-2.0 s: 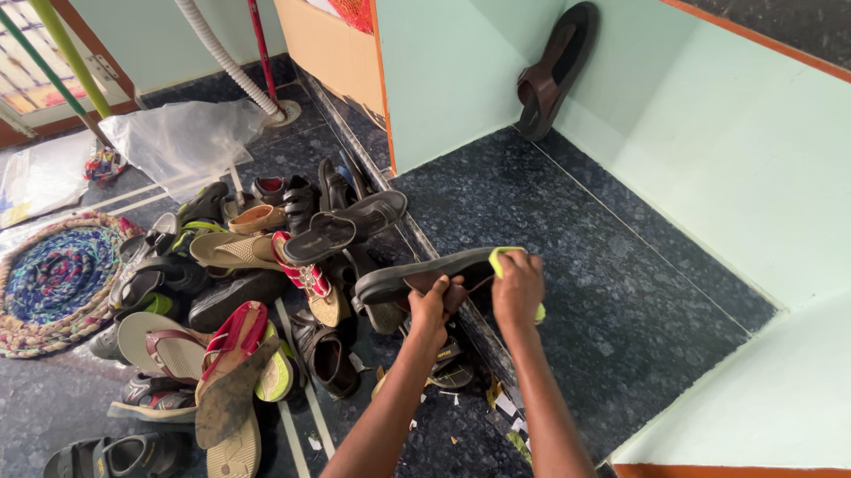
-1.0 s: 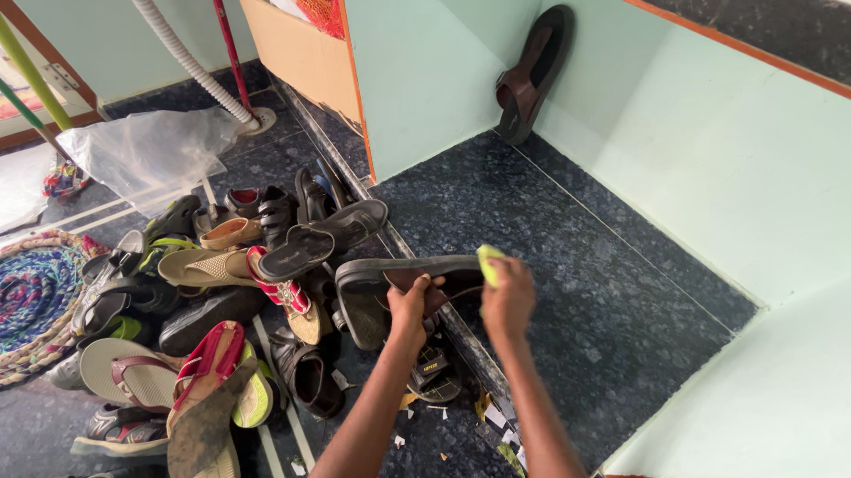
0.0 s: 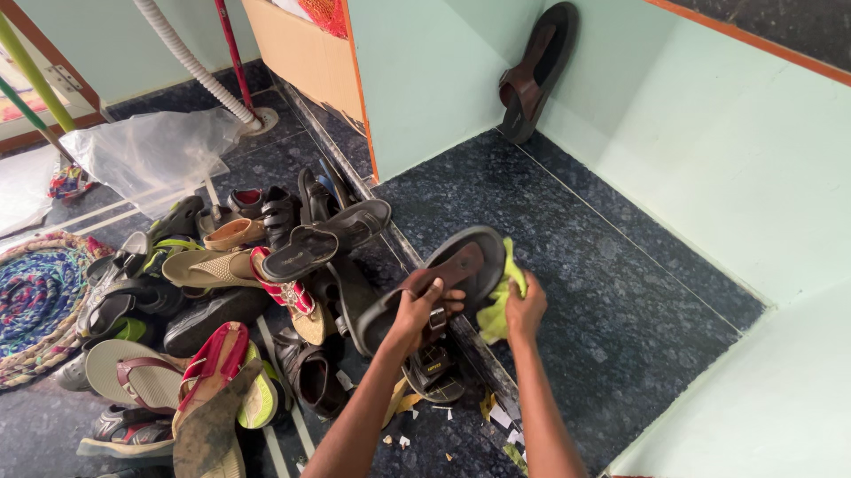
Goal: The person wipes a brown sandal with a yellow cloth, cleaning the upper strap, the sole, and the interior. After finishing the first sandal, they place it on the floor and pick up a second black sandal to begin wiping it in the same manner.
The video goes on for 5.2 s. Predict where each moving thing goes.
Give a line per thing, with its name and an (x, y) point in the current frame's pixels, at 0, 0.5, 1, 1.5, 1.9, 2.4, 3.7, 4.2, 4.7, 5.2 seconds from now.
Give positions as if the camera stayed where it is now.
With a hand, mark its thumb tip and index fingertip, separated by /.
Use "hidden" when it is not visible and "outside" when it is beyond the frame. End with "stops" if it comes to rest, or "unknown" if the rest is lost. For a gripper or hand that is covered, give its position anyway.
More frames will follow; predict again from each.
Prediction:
brown buckled thong sandal: (436, 284) (473, 296) (433, 317) (500, 272) (490, 227) (503, 177) (539, 81) (544, 83) (554, 86) (508, 108)
yellow cloth: (501, 297) (534, 255) (490, 376) (520, 316) (514, 303) (507, 281) (550, 207) (551, 200) (548, 198) (543, 195)
left hand: (439, 282)/(446, 277) (449, 273)/(458, 278) (482, 274)/(484, 273) (443, 294)/(438, 285) (476, 307)/(458, 280) (476, 258)/(475, 246) (526, 191)/(527, 158) (527, 187)/(525, 158) (525, 185)/(529, 168) (521, 183)/(524, 166)
right hand: (512, 282)/(517, 273) (522, 292)/(530, 259) (467, 344)/(471, 319) (484, 309)/(522, 288) (481, 299)/(511, 276) (492, 251)/(541, 239) (550, 161)/(566, 159) (555, 157)/(573, 156) (555, 151)/(575, 151) (552, 165)/(576, 167)

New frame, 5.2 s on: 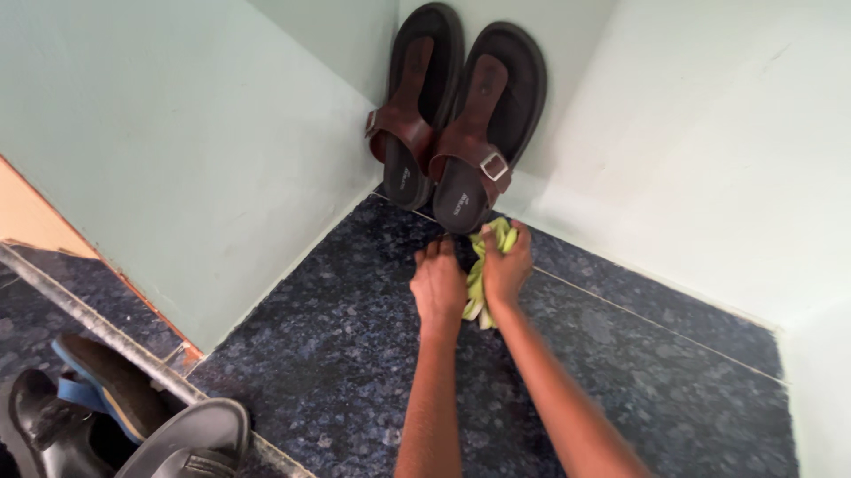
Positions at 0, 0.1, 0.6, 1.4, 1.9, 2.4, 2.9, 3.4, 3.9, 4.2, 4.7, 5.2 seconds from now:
yellow cloth: (484, 270) (483, 275) (503, 287) outside outside outside outside outside outside outside (361, 476) outside
black toe-loop sandal: (190, 449) (190, 449) (190, 449) (306, 412) (232, 429) (273, 407) (346, 420) (363, 390) (367, 384) (372, 384) (372, 384) (380, 377)
left hand: (451, 264)/(447, 238) (452, 262)/(447, 243) (483, 310)/(486, 287) outside outside outside outside outside outside outside outside outside
right hand: (484, 227)/(514, 220) (488, 236)/(509, 227) (498, 313)/(509, 279) (488, 455)/(496, 421) (432, 452)/(462, 431) outside outside outside outside outside outside outside

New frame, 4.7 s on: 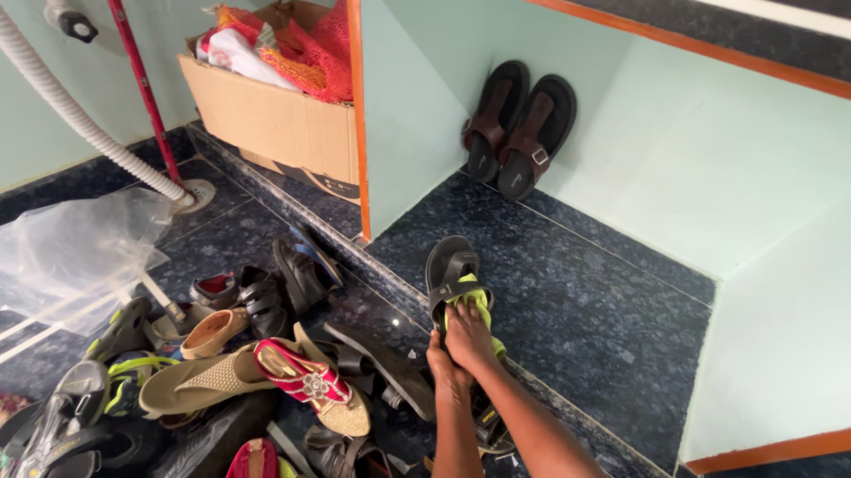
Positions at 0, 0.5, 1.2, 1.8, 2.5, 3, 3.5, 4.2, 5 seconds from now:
yellow cloth: (475, 300) (462, 314) (471, 310) (484, 310) (465, 294) (467, 292) (471, 298) (467, 296) (480, 298)
black toe-loop sandal: (457, 289) (463, 288) (464, 295) (478, 288) (473, 287) (473, 278) (478, 284) (468, 289) (467, 290)
left hand: (434, 332)/(458, 318) (433, 325)/(453, 317) (435, 328)/(457, 320) (462, 319)/(455, 315) (460, 319)/(438, 311) (456, 314)/(439, 309) (452, 321)/(439, 320) (449, 317)/(431, 305) (454, 305)/(451, 287)
right hand: (448, 323)/(451, 303) (457, 345)/(447, 324) (451, 327)/(446, 310) (475, 333)/(465, 327) (455, 320)/(442, 304) (453, 322)/(446, 306) (446, 323)/(445, 313) (459, 319)/(447, 303) (476, 319)/(469, 309)

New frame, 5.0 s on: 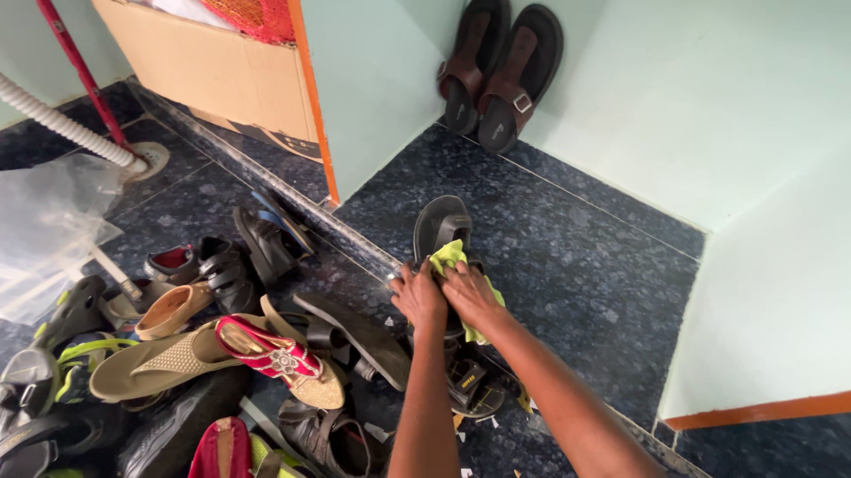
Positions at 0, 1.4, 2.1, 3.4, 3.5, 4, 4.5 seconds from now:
yellow cloth: (457, 267) (482, 268) (494, 304) (480, 265) (479, 267) (476, 293) (487, 309)
left hand: (429, 276)/(426, 257) (440, 270)/(443, 265) (451, 267)/(442, 247) (448, 261)/(445, 258) (448, 260)/(445, 257) (445, 255)/(443, 253) (449, 260)/(443, 261)
right hand: (454, 289)/(446, 279) (460, 297)/(457, 285) (490, 273)/(487, 250) (473, 251)/(468, 232) (475, 248)/(469, 234) (478, 262)/(487, 262) (459, 310)/(452, 294)

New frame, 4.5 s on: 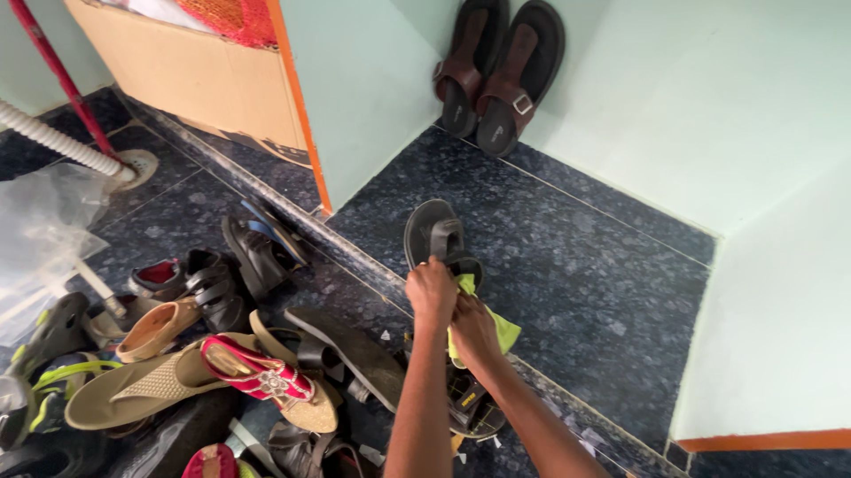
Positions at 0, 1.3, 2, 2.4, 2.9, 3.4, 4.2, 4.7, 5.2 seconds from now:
yellow cloth: (484, 319) (481, 330) (481, 287) (484, 298) (488, 308) (496, 297) (493, 277) (491, 292) (492, 294)
black toe-loop sandal: (443, 266) (452, 274) (460, 304) stops
left hand: (442, 269)/(437, 270) (450, 281)/(434, 267) (443, 291)/(438, 276) (450, 294)/(441, 279) (452, 301)/(443, 284) (445, 299)/(439, 281) stops
right hand: (454, 321)/(447, 304) (429, 320)/(430, 288) (464, 285)/(465, 261) (453, 287)/(459, 265) (464, 307)/(469, 304) (469, 298)/(469, 279) (480, 282)/(479, 264) (484, 263)/(493, 253) (485, 307)/(478, 292)

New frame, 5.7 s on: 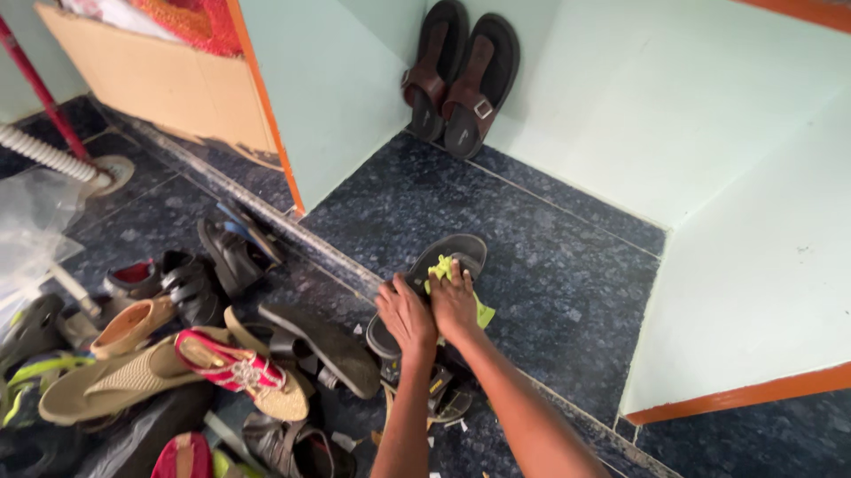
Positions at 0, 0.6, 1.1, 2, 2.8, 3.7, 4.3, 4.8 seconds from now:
yellow cloth: (456, 283) (442, 291) (457, 292) (446, 340) (441, 334) (448, 346) (478, 275) (486, 287)
black toe-loop sandal: (427, 293) (425, 293) (434, 294) (439, 299) (437, 298) (446, 299) (445, 303) (444, 312)
left hand: (412, 291)/(402, 277) (416, 287)/(430, 291) (426, 286)/(438, 292) (431, 284)/(420, 303) (425, 280)/(421, 285) (427, 281)/(419, 279) (427, 281)/(430, 282) (421, 289)/(427, 286)
right hand: (436, 293)/(433, 272) (447, 305)/(428, 285) (448, 307)/(442, 281) (443, 293)/(435, 305) (463, 284)/(452, 287) (448, 314)/(446, 311) (431, 269)/(447, 258) (418, 273)/(449, 246)

